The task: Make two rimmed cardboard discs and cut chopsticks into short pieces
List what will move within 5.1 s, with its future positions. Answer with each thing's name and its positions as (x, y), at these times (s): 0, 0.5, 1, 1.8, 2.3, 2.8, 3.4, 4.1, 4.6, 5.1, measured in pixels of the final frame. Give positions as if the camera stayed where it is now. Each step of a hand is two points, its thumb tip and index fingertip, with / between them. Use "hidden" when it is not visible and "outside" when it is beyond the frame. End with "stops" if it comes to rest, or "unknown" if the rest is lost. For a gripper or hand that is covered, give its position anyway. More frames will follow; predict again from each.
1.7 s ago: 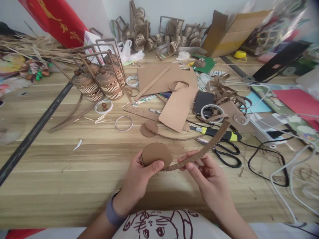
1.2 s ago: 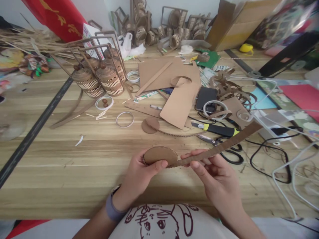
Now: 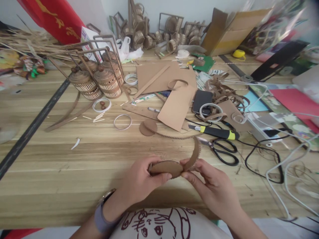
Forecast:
larger cardboard disc: (166, 168) (166, 163) (166, 169) (170, 178) (165, 177) (164, 181) (163, 183) (166, 181) (162, 178) (165, 178)
corrugated cardboard strip: (188, 166) (186, 168) (184, 171) (173, 178) (165, 171) (164, 176) (163, 178) (155, 175) (155, 163) (155, 172)
left hand: (170, 174)/(170, 172) (173, 169)/(166, 162) (172, 173)/(165, 173) (170, 180)/(168, 183) (171, 177)/(170, 176) (170, 182)/(163, 184) (170, 185)/(164, 187) (163, 156)/(179, 161) (163, 152)/(177, 166) (164, 153)/(182, 165)
right hand: (183, 171)/(181, 169) (180, 170)/(179, 170) (193, 167)/(191, 163) (184, 171)/(183, 172) (180, 174)/(176, 168) (176, 176)/(169, 176) (178, 181)/(165, 185) (177, 163)/(173, 161) (172, 162)/(168, 164) (175, 160)/(171, 161)

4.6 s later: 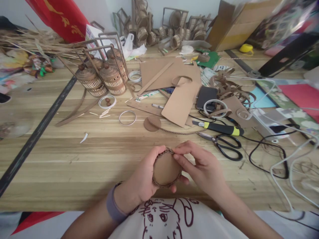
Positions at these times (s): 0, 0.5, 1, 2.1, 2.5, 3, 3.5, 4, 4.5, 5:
larger cardboard disc: (167, 169) (170, 169) (167, 163) (167, 168) (166, 165) (164, 161) (166, 164) (167, 166) (168, 164) (165, 167)
corrugated cardboard strip: (160, 155) (160, 163) (178, 162) (178, 166) (175, 163) (173, 159) (175, 165) (178, 168) (178, 164) (173, 165)
black-handled scissors: (223, 144) (223, 144) (223, 144) (223, 144) (221, 142) (223, 170) (195, 171) (194, 170) (200, 171) (204, 155)
left hand: (168, 145)/(181, 158) (169, 145)/(186, 158) (181, 175)/(178, 150) (182, 180)/(183, 157) (178, 173)/(175, 156) (176, 170)/(169, 141) (179, 177)/(172, 147) (182, 178)/(174, 149) (182, 178)/(174, 149) (170, 185)/(176, 152)
right hand: (177, 154)/(173, 155) (180, 153)/(176, 153) (181, 157)/(179, 157) (179, 151)/(178, 154) (227, 148)/(222, 141) (208, 171)/(206, 150) (180, 182)/(183, 160) (182, 175)/(184, 159) (189, 171)/(190, 164) (205, 157)/(201, 148)

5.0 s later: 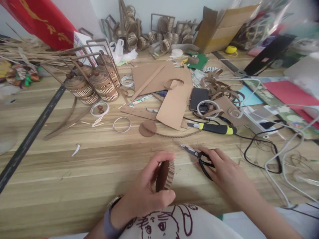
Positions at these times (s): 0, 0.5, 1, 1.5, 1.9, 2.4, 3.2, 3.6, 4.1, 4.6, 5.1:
larger cardboard disc: (162, 176) (163, 181) (156, 165) (156, 163) (156, 162) (156, 162) (156, 162) (156, 162) (156, 162) (159, 165) (163, 167)
corrugated cardboard strip: (170, 175) (168, 178) (162, 170) (164, 166) (166, 162) (166, 162) (166, 162) (166, 162) (166, 162) (171, 169) (164, 185)
black-handled scissors: (201, 158) (198, 159) (195, 162) (188, 166) (192, 161) (202, 160) stops
left hand: (169, 195)/(173, 159) (175, 201)/(171, 175) (159, 174)/(165, 161) (168, 160)/(169, 164) (162, 153)/(161, 153) (173, 167)/(171, 175) (177, 172)/(170, 176) (176, 172)/(169, 176) (147, 165)/(145, 159) (153, 177)/(154, 146) (167, 190)/(154, 147)
right hand: (202, 160)/(198, 150) (199, 161)/(194, 152) (198, 162)/(191, 154) (191, 168)/(183, 159) (197, 164)/(190, 150) (179, 171)/(179, 173) outside (310, 179)/(312, 186) unknown

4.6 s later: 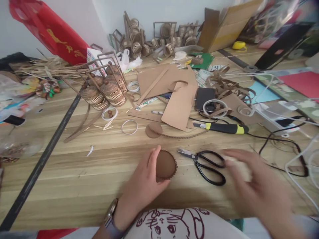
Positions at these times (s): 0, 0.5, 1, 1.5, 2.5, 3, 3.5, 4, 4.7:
corrugated cardboard strip: (175, 167) (168, 179) (166, 181) (166, 172) (164, 164) (160, 164) (162, 161) (160, 162) (162, 164)
left hand: (161, 177)/(159, 146) (174, 189)/(159, 146) (180, 191)/(156, 142) (173, 187)/(154, 141) (158, 169)/(169, 160) (166, 169)/(169, 166) (167, 166)/(165, 166) (166, 166)/(167, 168) (167, 168)/(168, 170)

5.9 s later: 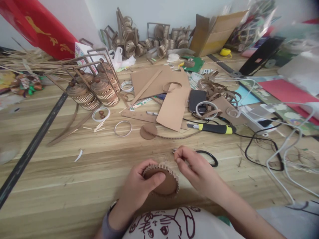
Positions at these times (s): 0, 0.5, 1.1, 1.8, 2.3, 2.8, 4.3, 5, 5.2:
larger cardboard disc: (162, 181) (151, 175) (156, 170) (146, 168) (156, 165) (161, 165) (99, 143) stops
corrugated cardboard strip: (163, 169) (162, 179) (163, 171) (154, 167) (148, 164) (166, 164) (101, 151) stops
black-handled scissors: (200, 158) (195, 163) (211, 148) (220, 149) stops
corrugated cardboard strip: (170, 138) (170, 138) (170, 138) (170, 138) (170, 138) (170, 138) (158, 166) (168, 159) (169, 159)
left hand: (163, 172)/(160, 173) (151, 162)/(147, 156) (161, 183)/(158, 151) (152, 172)/(148, 150) (201, 187)/(205, 156) (165, 177)/(163, 150) (138, 167)/(141, 167) (160, 169)/(165, 161) (162, 168)/(166, 160)
right hand: (179, 158)/(180, 166) (194, 154)/(193, 154) (211, 153)/(206, 148) (193, 172)/(192, 149) (206, 153)/(177, 145) (198, 151)/(194, 146) (174, 166)/(172, 164) (173, 158)/(174, 156) (174, 158)/(172, 160)

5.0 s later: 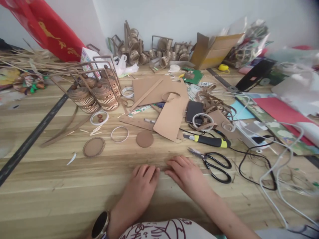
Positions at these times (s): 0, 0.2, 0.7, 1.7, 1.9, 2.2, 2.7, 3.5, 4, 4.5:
corrugated cardboard strip: (162, 169) (164, 169) (150, 166) (175, 165) (174, 166) (172, 166) (171, 168) (164, 171) (157, 173) (189, 168)
white tape roll: (203, 121) (203, 121) (203, 121) (203, 121) (202, 121) (203, 121) (196, 126) (188, 166) (178, 195) (173, 190)
left hand: (153, 179)/(159, 170) (156, 179)/(160, 170) (128, 155)/(130, 157) (158, 175)/(161, 172) (157, 180)/(161, 177) (157, 184)/(161, 182) (155, 176)/(161, 173) (146, 176)/(149, 167) (145, 178)/(148, 176) (137, 180)/(141, 175)
right hand: (167, 169)/(168, 166) (168, 168)/(166, 170) (166, 168)/(163, 172) (217, 123)/(215, 125) (200, 122)/(202, 123) (198, 124)/(201, 125) (201, 139)/(196, 137) (189, 164)/(185, 166) (162, 178)/(165, 185) (156, 174)/(158, 180)

